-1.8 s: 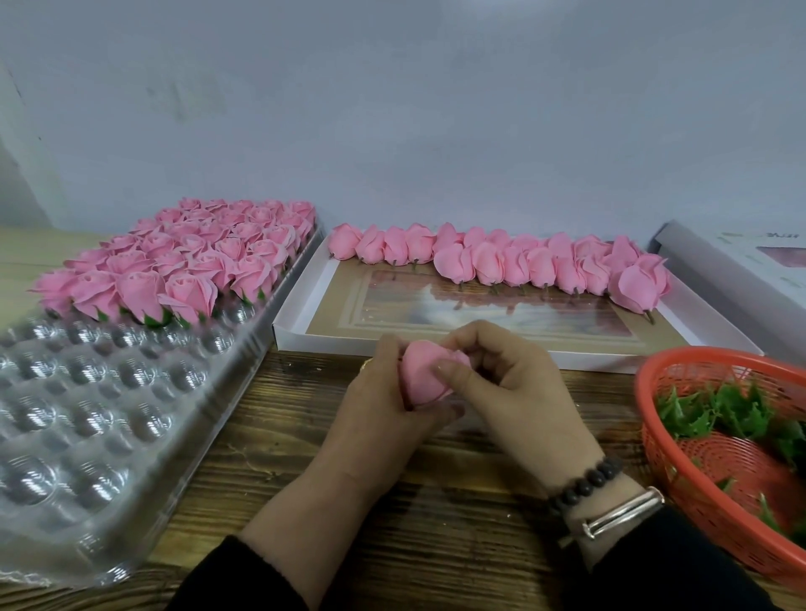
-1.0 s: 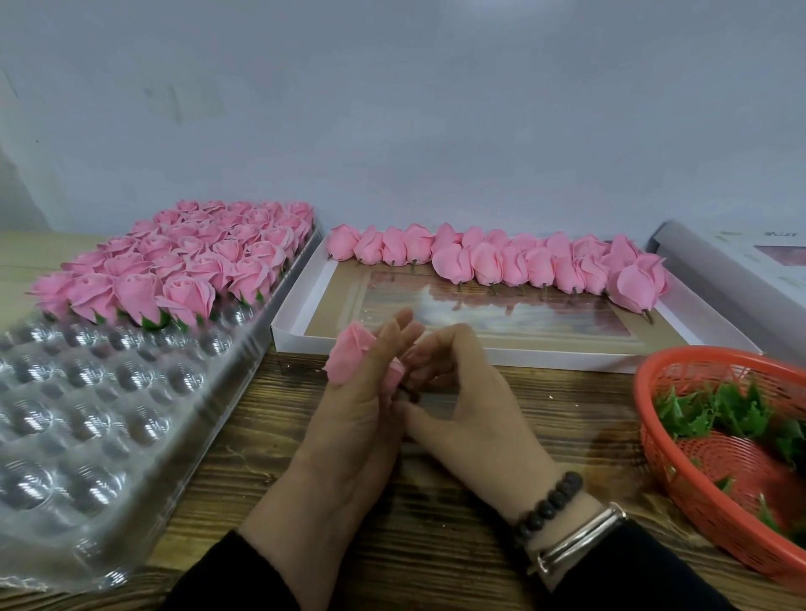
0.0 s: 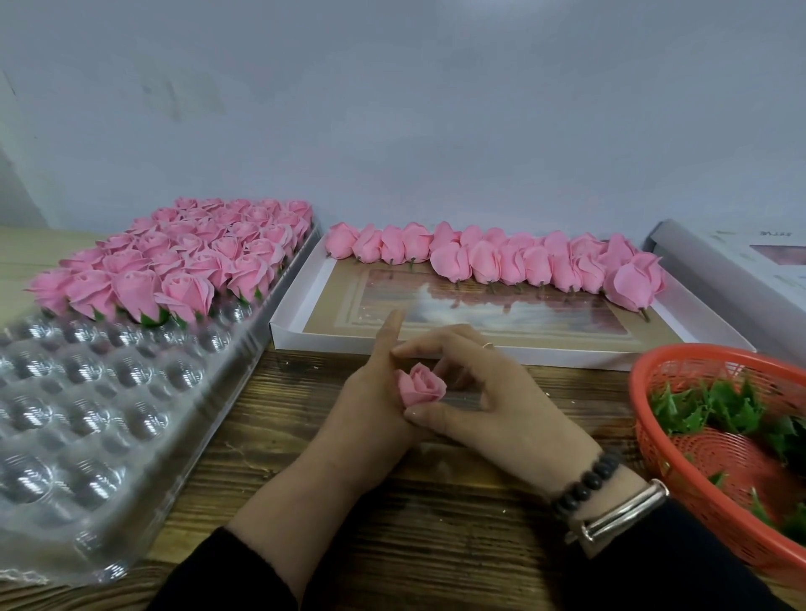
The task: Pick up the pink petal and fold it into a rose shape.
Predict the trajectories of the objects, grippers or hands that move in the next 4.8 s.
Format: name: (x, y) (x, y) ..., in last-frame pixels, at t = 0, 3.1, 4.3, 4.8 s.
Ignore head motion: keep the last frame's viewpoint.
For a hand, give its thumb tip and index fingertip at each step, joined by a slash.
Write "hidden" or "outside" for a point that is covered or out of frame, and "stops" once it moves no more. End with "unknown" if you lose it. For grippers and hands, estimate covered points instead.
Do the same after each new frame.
pink foam rose: (421, 385) (432, 383) (448, 358) (434, 369)
green plastic calyx: hidden (690, 382) (397, 367) (399, 371)
left hand: (451, 423)/(412, 297) (640, 376)/(702, 346) (383, 350)/(414, 335) (391, 353)/(423, 341)
right hand: (398, 414)/(387, 357) (443, 380)/(439, 367) (462, 368)/(465, 348) (439, 379)/(434, 375)

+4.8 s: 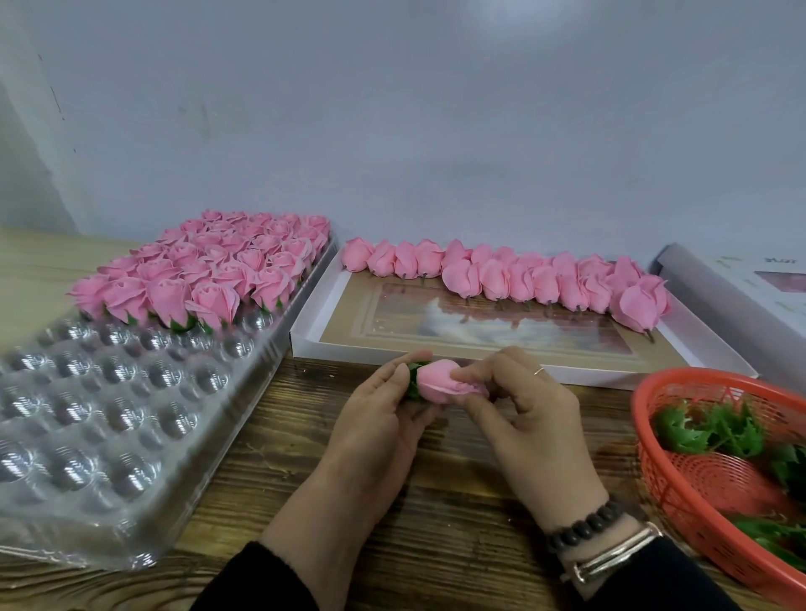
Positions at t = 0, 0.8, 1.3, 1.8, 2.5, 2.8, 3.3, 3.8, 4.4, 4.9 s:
pink foam rose: (446, 382) (461, 376) (439, 411) (383, 374) (398, 381) (401, 380) (389, 371) (438, 397) (443, 409) (441, 410)
green plastic calyx: (412, 382) (433, 380) (427, 386) (421, 392) (428, 409) (440, 405) hidden hidden hidden hidden
left hand: (404, 365)/(435, 355) (430, 385)/(459, 356) (459, 422)/(459, 367) (435, 345)/(447, 344) (440, 356)/(455, 372) (465, 361)/(470, 384) (455, 366)/(447, 382) (461, 404)/(434, 310) (481, 431)/(466, 390) (476, 433)/(482, 433)
right hand: (451, 391)/(446, 387) (468, 381)/(470, 378) (432, 409)/(420, 409) (410, 417)/(439, 364) (398, 439)/(419, 384) (409, 424)/(415, 420) (434, 405)/(422, 391) (418, 419)/(408, 375) (423, 415)/(429, 410) (421, 400)/(418, 395)

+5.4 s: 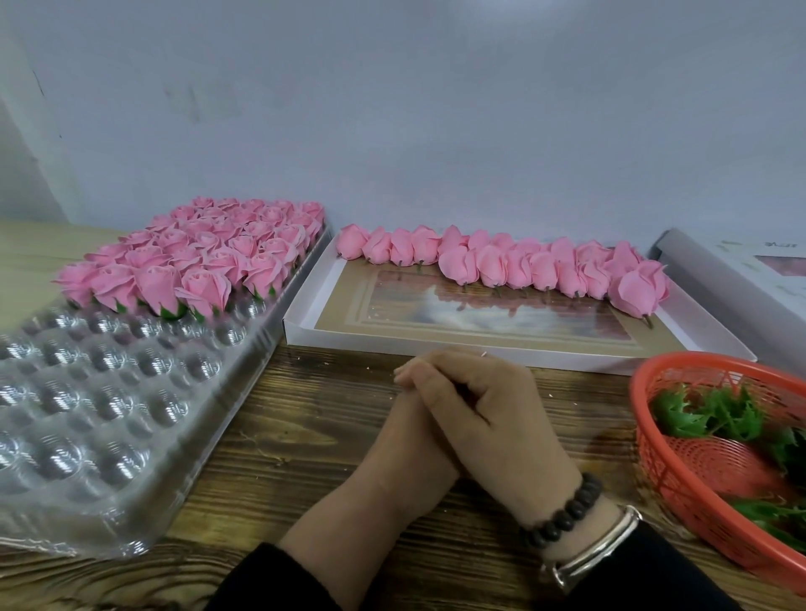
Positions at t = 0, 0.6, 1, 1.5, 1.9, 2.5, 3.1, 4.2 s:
pink foam rose: (442, 392) (450, 388) (445, 401) (446, 384) (435, 397) (445, 380) (458, 402) hidden
left hand: (477, 431)/(485, 380) (484, 398)/(494, 401) (489, 392)/(499, 389) (472, 382)/(485, 383) (474, 379)/(492, 392) (484, 367)/(492, 373) (493, 414)/(502, 410) (470, 362)/(503, 383)
right hand: (411, 365)/(385, 378) (401, 427)/(400, 348) (434, 351)/(396, 356) (397, 394)/(397, 347) (425, 351)/(395, 333) (389, 395)/(404, 320) (391, 408)/(374, 350) (424, 342)/(386, 347)

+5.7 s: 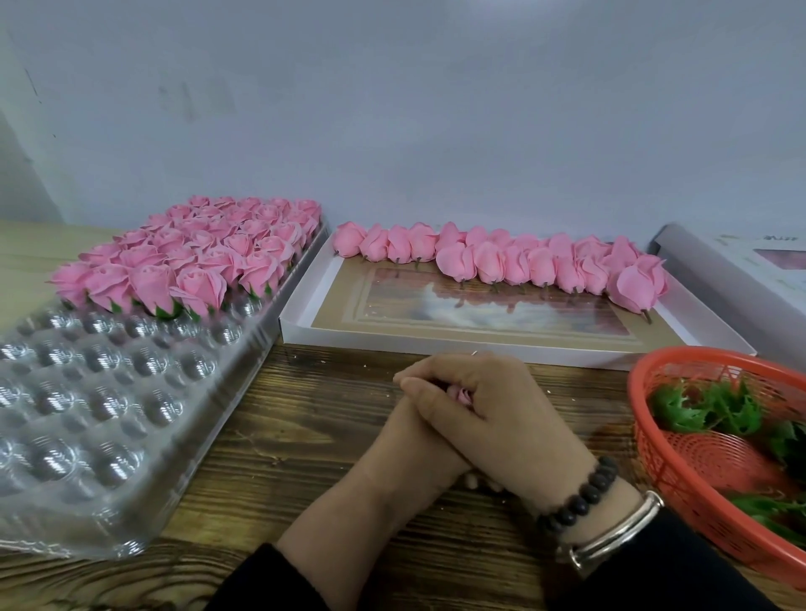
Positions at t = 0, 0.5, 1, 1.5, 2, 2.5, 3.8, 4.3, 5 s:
pink foam rose: (462, 397) (447, 379) (449, 398) (439, 387) (410, 368) (428, 385) (461, 366) (460, 368) (313, 260)
left hand: (510, 423)/(522, 427) (485, 380)/(500, 379) (488, 418)/(498, 378) (485, 394)/(499, 394) (461, 377)/(468, 360) (461, 398)/(473, 380) (475, 403)/(468, 325) (469, 393)/(475, 340) (344, 278)/(322, 236)
right hand: (395, 380)/(383, 382) (398, 397)/(390, 335) (402, 388)/(374, 376) (398, 406)/(390, 329) (417, 395)/(418, 323) (409, 400)/(392, 371) (449, 387)/(448, 355) (442, 381)/(444, 367) (449, 361)/(446, 346)

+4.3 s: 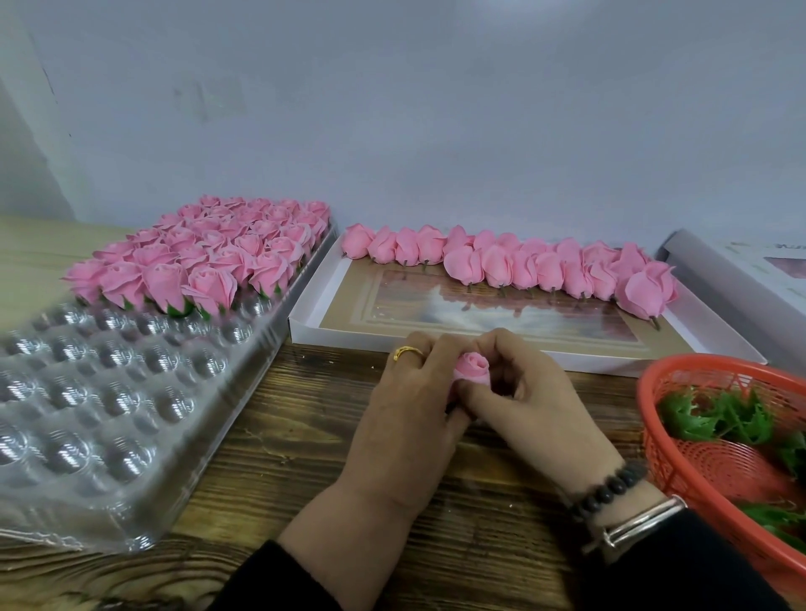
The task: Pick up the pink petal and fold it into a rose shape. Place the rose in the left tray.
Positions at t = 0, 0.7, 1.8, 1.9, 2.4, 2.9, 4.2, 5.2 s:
pink foam rose: (471, 370) (326, 263) (255, 280) (254, 281) (261, 292) hidden (250, 291) (250, 291)
left hand: (478, 396)/(484, 344) (355, 280)/(335, 238) (257, 291)/(254, 269) (256, 290)/(252, 270) (255, 295)/(264, 281) (321, 275)/(321, 248) (448, 346)/(461, 381) (455, 348)/(458, 387)
right hand: (450, 384)/(452, 369) (458, 364)/(455, 349) (448, 378)/(448, 361) (448, 379)/(448, 360) (446, 383)/(446, 363) (445, 384)/(445, 366) (446, 330)/(433, 321) (662, 318)/(613, 298)

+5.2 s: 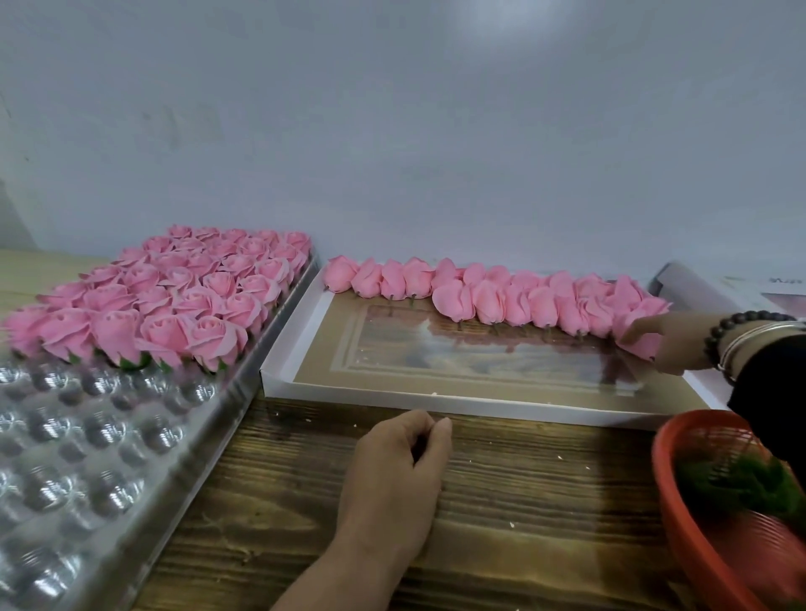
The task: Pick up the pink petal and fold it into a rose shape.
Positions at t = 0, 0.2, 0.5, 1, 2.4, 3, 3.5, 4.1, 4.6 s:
pink foam rose with loose petals: (642, 330) (640, 329) (646, 323) (431, 344) (415, 397) (438, 430) (400, 399) (405, 411) (420, 421)
left hand: (449, 410)/(453, 457) (450, 411)/(456, 456) (445, 408)/(449, 458) (404, 380)/(455, 435) (460, 422)/(460, 400) (478, 461)/(485, 419) (465, 426)/(466, 410) (476, 411)/(470, 407) (458, 437)/(467, 420)
right hand: (666, 361)/(611, 337) (624, 357)/(611, 354) (640, 347)/(622, 350) (434, 339)/(404, 322) (459, 407)/(447, 390) (464, 401)/(443, 379) (405, 460)/(413, 408) (405, 463)/(400, 441) (413, 464)/(411, 384)

